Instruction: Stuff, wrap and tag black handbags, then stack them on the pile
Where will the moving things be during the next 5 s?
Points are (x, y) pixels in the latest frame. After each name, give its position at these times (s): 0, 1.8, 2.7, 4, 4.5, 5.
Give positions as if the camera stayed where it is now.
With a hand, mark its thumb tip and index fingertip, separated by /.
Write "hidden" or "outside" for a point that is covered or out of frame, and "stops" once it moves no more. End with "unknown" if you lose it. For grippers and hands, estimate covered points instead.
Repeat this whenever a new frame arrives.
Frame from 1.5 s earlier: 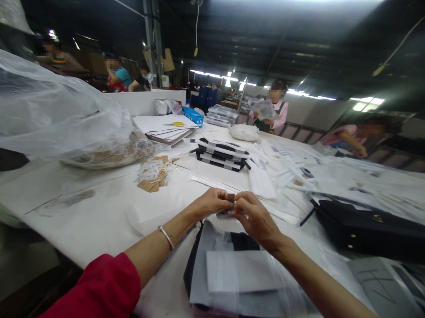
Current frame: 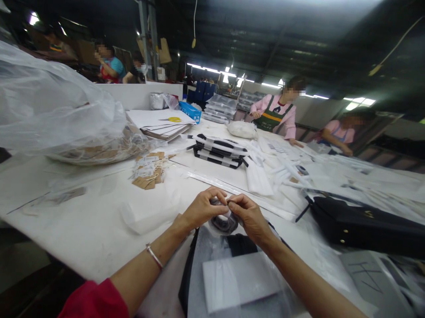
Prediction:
wrapped black handbag: (236, 276) (236, 276) (236, 276) (236, 276) (236, 276) (255, 269)
coiled plastic-wrapped strap: (224, 219) (220, 210) (222, 208) (221, 214) (236, 206) (236, 206)
left hand: (228, 211)/(225, 206) (222, 200)/(216, 196) (223, 200)/(217, 195) (222, 204)/(217, 200) (223, 187)/(216, 177) (210, 235)/(211, 229)
right hand: (230, 205)/(231, 205) outside outside (226, 212)/(225, 201) (239, 199)/(244, 181) (307, 271)/(301, 267)

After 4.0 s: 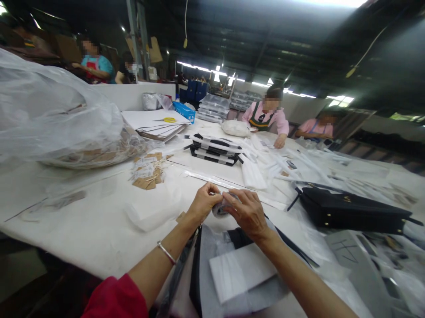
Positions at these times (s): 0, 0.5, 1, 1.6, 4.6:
wrapped black handbag: (239, 269) (239, 269) (257, 254) (263, 264) (221, 134)
coiled plastic-wrapped strap: (221, 208) (234, 199) (234, 199) (238, 201) hidden
left hand: (222, 198)/(218, 195) (222, 183)/(215, 174) (213, 226)/(213, 221) (221, 255)/(215, 234) (208, 128)/(204, 124)
right hand: (226, 205)/(224, 195) (237, 193)/(240, 177) (297, 250)/(293, 248) (303, 268)/(299, 270) (237, 136)/(236, 140)

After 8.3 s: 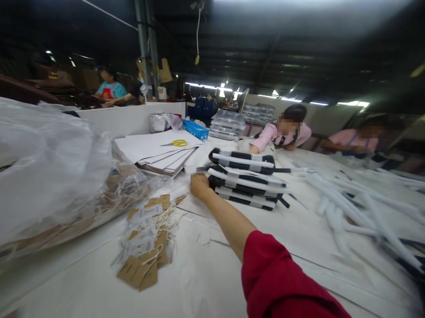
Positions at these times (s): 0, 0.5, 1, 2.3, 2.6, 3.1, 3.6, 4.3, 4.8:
wrapped black handbag: (243, 161) (262, 151) hidden hidden hidden hidden hidden hidden hidden
stack of wrapped handbags: (246, 188) (258, 171) (278, 163) stops
black handbag with gold clasp: (413, 261) (413, 261) (413, 261) hidden outside hidden hidden hidden hidden
stack of white foam sheets: (194, 165) (205, 158) stops
right hand: (192, 185)/(193, 182) (238, 183)/(242, 181) (265, 221)/(265, 205) unknown

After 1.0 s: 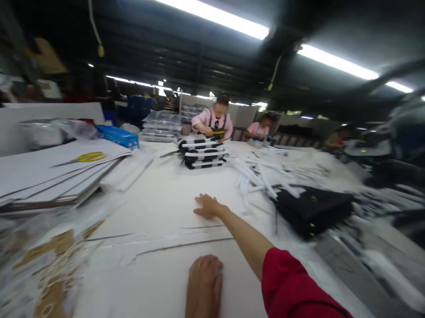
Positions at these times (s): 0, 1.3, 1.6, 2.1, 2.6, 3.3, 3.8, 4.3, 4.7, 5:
black handbag with gold clasp: (312, 210) hidden (334, 179) (364, 198) outside hidden outside outside outside outside
left hand: (217, 275)/(222, 267) (226, 272)/(221, 266) (221, 270)/(220, 267) (243, 289)/(237, 280) outside unknown

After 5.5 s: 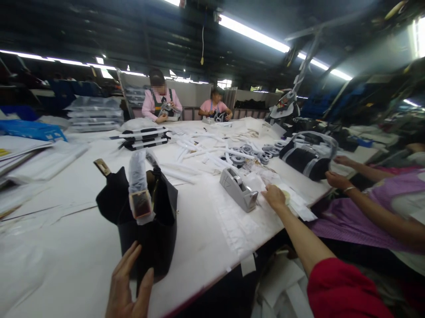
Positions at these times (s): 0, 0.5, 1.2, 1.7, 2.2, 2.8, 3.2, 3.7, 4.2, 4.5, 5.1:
small translucent plastic sleeve: (260, 184) (264, 172) (279, 160) (258, 177) (242, 183) outside (200, 312) (197, 312) (193, 317) (168, 317) outside
small translucent plastic sleeve: hidden hidden hidden hidden hidden hidden hidden (256, 181) (260, 179) (199, 273) outside
left hand: (152, 268)/(139, 245) (150, 275)/(143, 251) (145, 290)/(137, 265) unknown
right hand: (263, 191)/(265, 191) (270, 180)/(271, 180) (282, 160)/(283, 164) (266, 176)/(267, 180) (245, 200)/(246, 208) (283, 197)/(285, 192) unknown

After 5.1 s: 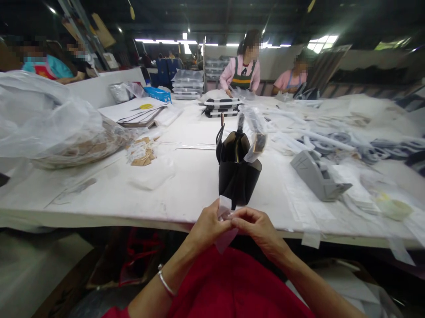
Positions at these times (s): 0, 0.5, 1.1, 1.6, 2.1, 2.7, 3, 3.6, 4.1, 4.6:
small translucent plastic sleeve: (224, 212) (220, 209) (202, 209) (202, 218) (203, 226) (205, 221) stops
small translucent plastic sleeve: (227, 234) (230, 224) (212, 223) (216, 225) (218, 224) stops
left hand: (236, 221)/(228, 215) (229, 219)/(228, 223) (213, 209)/(212, 218) (213, 221)/(210, 228) (212, 222)/(214, 228) (215, 222)/(212, 224) (217, 222)/(214, 226) (215, 223)/(214, 226) stops
right hand: (233, 218)/(234, 217) (234, 208)/(237, 215) (228, 203)/(236, 211) (235, 197)/(235, 197) (231, 203)/(231, 203) (232, 201)/(232, 201) (230, 202)/(232, 204) stops

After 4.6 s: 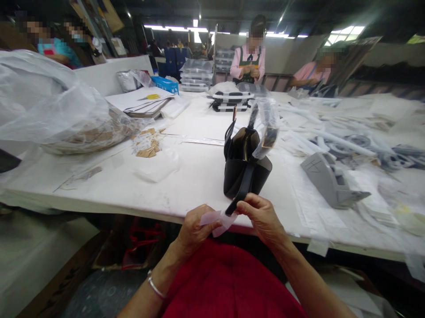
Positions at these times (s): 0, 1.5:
small translucent plastic sleeve: (209, 218) (224, 208)
small translucent plastic sleeve: (224, 223) (233, 215)
left hand: (219, 220)/(216, 224) (233, 207)/(236, 215)

